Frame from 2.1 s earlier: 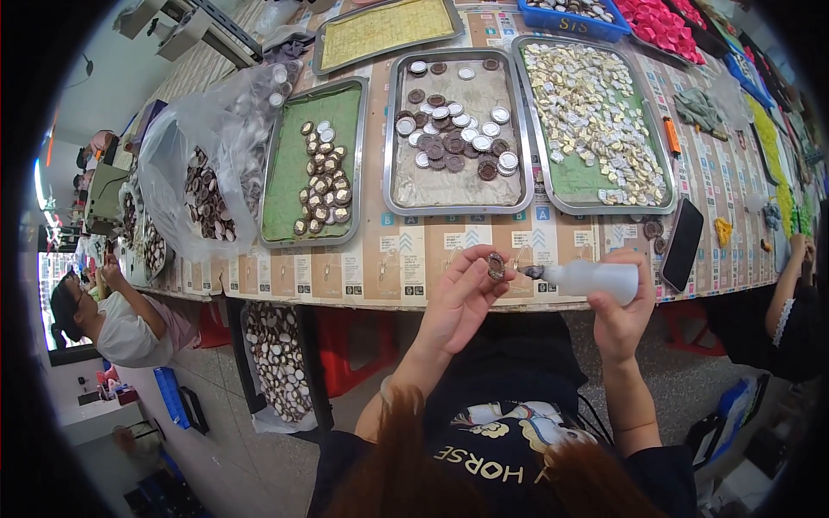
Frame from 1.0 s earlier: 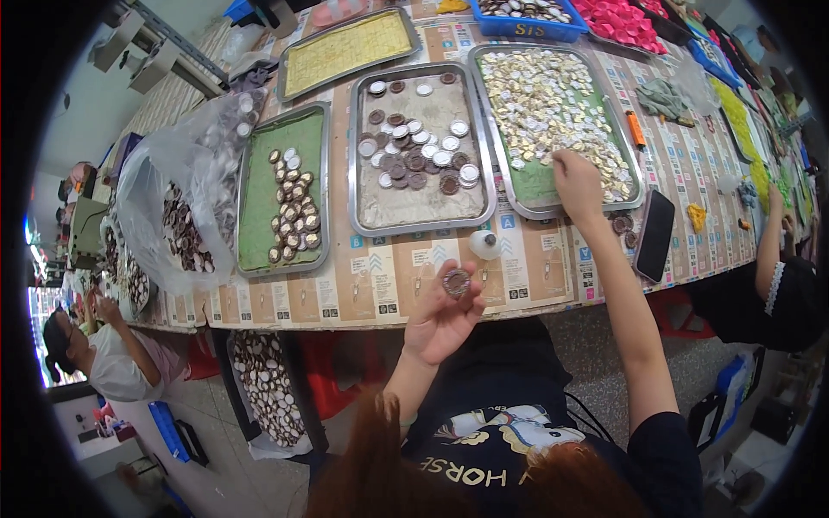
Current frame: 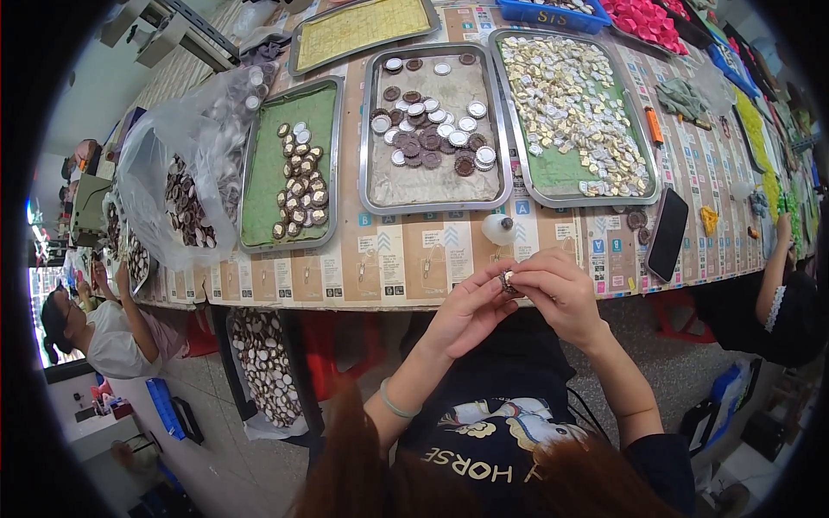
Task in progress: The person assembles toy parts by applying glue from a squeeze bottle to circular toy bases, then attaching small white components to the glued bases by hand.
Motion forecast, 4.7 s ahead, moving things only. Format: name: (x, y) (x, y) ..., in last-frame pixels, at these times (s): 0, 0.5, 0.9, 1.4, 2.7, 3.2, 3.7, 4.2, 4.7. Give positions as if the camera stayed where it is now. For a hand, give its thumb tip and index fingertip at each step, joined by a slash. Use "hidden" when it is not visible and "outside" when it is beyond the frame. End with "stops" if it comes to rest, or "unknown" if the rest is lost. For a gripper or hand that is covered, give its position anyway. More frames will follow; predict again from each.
translucent glue squeeze bottle: (499, 229) (499, 229) (499, 229) (499, 229) (499, 229) (497, 233) (513, 237) (527, 246) (542, 258)
round brown toy base: (509, 284) (514, 283) (510, 287) (516, 293) (343, 215) hidden hidden hidden hidden
round brown toy base: hidden hidden hidden hidden hidden hidden hidden (453, 194) (473, 265)
small white and gold component: (510, 276) (512, 278) (506, 284) (514, 289) (344, 213) hidden hidden hidden hidden
pile of brown and white toy bases: (431, 132) (431, 132) (431, 132) (431, 132) (431, 132) (435, 136) (446, 161) (435, 160) (435, 160)
left hand: (495, 282)/(511, 263) (499, 281)/(513, 263) (503, 284)/(510, 268) (501, 284)/(504, 275) (335, 214)/(335, 207) (413, 104)/(400, 87) (415, 153)/(412, 140) (463, 203)/(463, 190) (456, 268)/(471, 244)
right hand: (524, 288)/(519, 279) (521, 296)/(515, 270) (513, 301)/(518, 251) (526, 300)/(521, 251) (544, 273)/(537, 241) (492, 256)/(504, 212) (510, 250)/(515, 218) (523, 260)/(517, 229) (541, 281)/(541, 242)

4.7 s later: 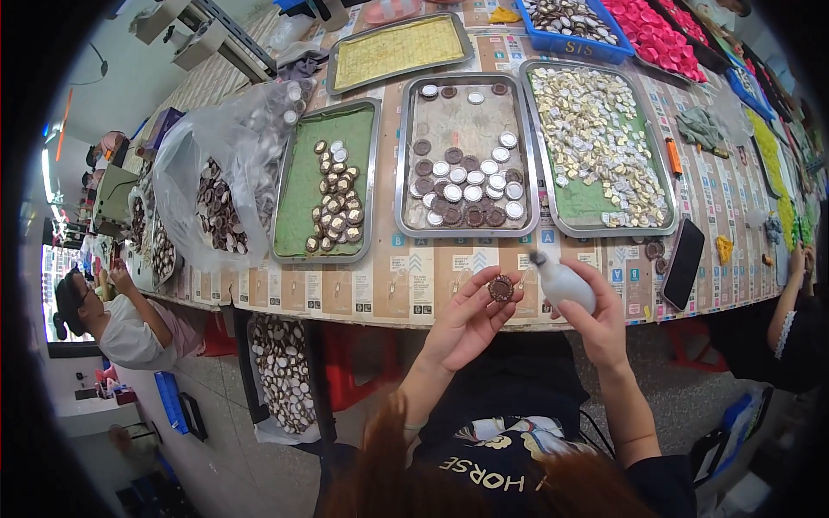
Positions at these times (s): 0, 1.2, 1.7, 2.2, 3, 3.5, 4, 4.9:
translucent glue squeeze bottle: (565, 285) (577, 307) (580, 278) (529, 261) stops
round brown toy base: (500, 289) (508, 292) (491, 284) (456, 288) (518, 295) (526, 302) (528, 306) (535, 312)
small white and gold component: hidden hidden hidden hidden hidden (543, 292) (531, 300) (532, 308)
left hand: (484, 291)/(499, 270) (486, 287)/(510, 275) (483, 291)/(485, 272) (445, 306)/(445, 269) (503, 305)/(514, 278) (511, 308)/(525, 286) (516, 306)/(528, 286) (522, 308)/(526, 294)
right hand: (562, 306)/(564, 270) (564, 323)/(590, 301) (573, 292)/(589, 267) (564, 253)/(572, 231) (566, 262)/(560, 251) (555, 293)/(552, 282) (545, 312)/(540, 301) (537, 328)/(541, 288)

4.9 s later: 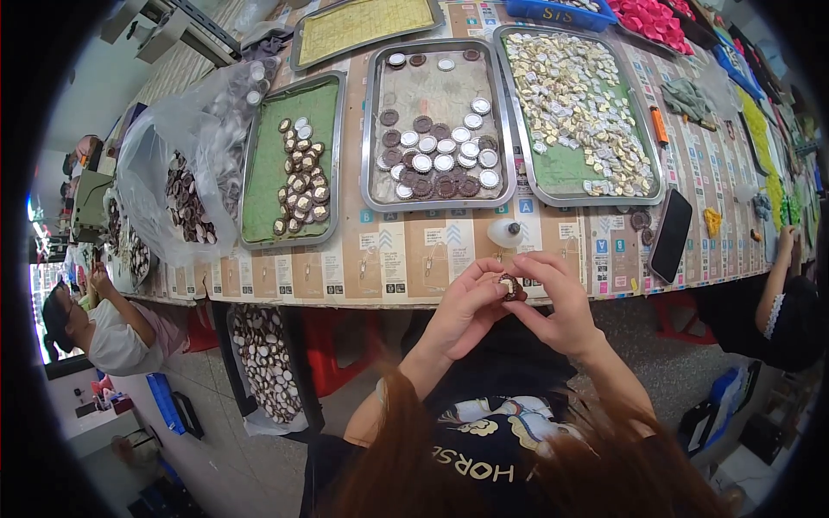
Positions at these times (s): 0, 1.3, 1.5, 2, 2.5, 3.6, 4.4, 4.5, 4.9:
translucent glue squeeze bottle: (505, 233) (524, 243) (526, 248) (562, 265) (554, 268) (518, 226) (513, 230) stops
round brown toy base: hidden (439, 195) (498, 249) (477, 255) (480, 264) (470, 253) (476, 266) (481, 266) (505, 279)
left hand: (498, 284)/(501, 269) (452, 206)/(447, 197) (490, 253)/(500, 241) (457, 259)/(471, 237) (456, 258)/(483, 245) (460, 268)/(461, 239) (456, 267)/(476, 246) (460, 268)/(482, 248) (486, 278)/(507, 261)
right hand: (514, 304)/(517, 262) (519, 255)/(518, 226) (528, 256)/(521, 227) (553, 284)/(573, 248) (548, 285)/(572, 258) (517, 241)/(527, 212) (590, 181)/(587, 173) (589, 175)/(586, 166) (540, 256)/(535, 249)

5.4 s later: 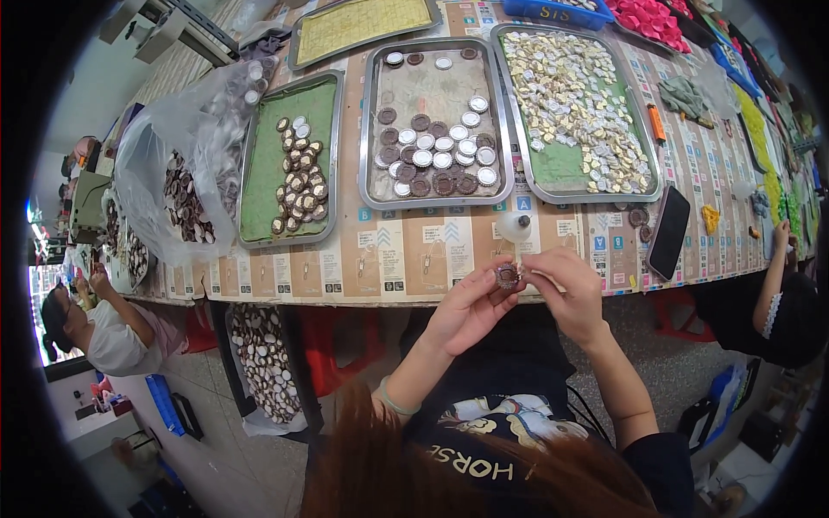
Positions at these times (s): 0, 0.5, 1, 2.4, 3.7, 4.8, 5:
translucent glue squeeze bottle: (516, 227) (516, 227) (516, 227) (528, 235) (560, 265) (517, 227) (512, 226)
round brown toy base: hidden hidden hidden (409, 173) (485, 258) (456, 256) (429, 261)
small white and gold component: (519, 267) (511, 276) (510, 281) hidden hidden hidden hidden
left hand: (488, 275)/(508, 260) (493, 275)/(510, 262) (506, 284)/(521, 267) (426, 182)/(417, 170) (462, 254)/(488, 241) (443, 277)/(442, 236) (414, 271)/(424, 233)
right hand: (534, 278)/(530, 264) (526, 291)/(517, 276) (515, 300)/(521, 247) (527, 244)/(526, 216) (552, 281)/(577, 256) (516, 242)/(526, 211) (557, 204)/(564, 186)

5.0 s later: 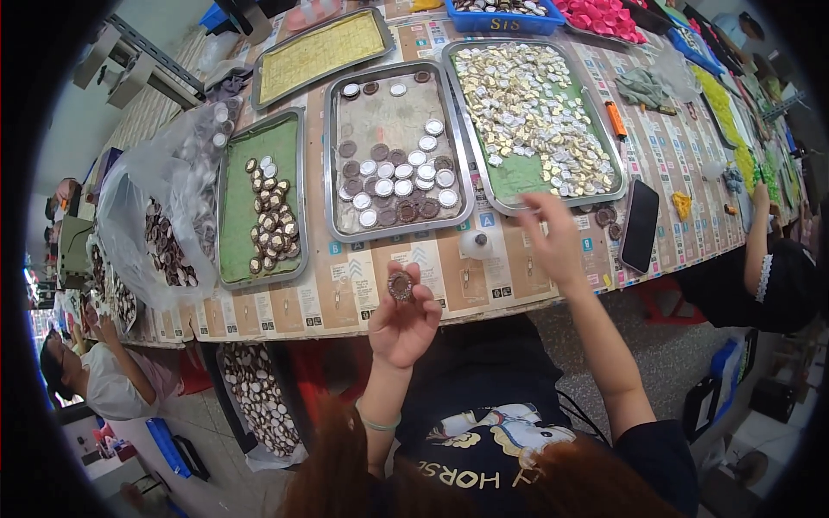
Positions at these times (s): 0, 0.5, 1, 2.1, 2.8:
round brown toy base: (400, 286) (460, 280) (473, 284) (480, 295) hidden
small white and gold component: hidden (547, 173) (473, 282) (480, 292) hidden
left hand: (387, 297)/(393, 260) (440, 285)/(456, 265) (458, 286)/(472, 272) (468, 292)/(476, 279) (342, 206)/(340, 205)
right hand: (522, 217)/(527, 197) (550, 178)/(549, 173) (493, 291)/(483, 283) (487, 309)/(485, 265) (484, 256)/(495, 216)

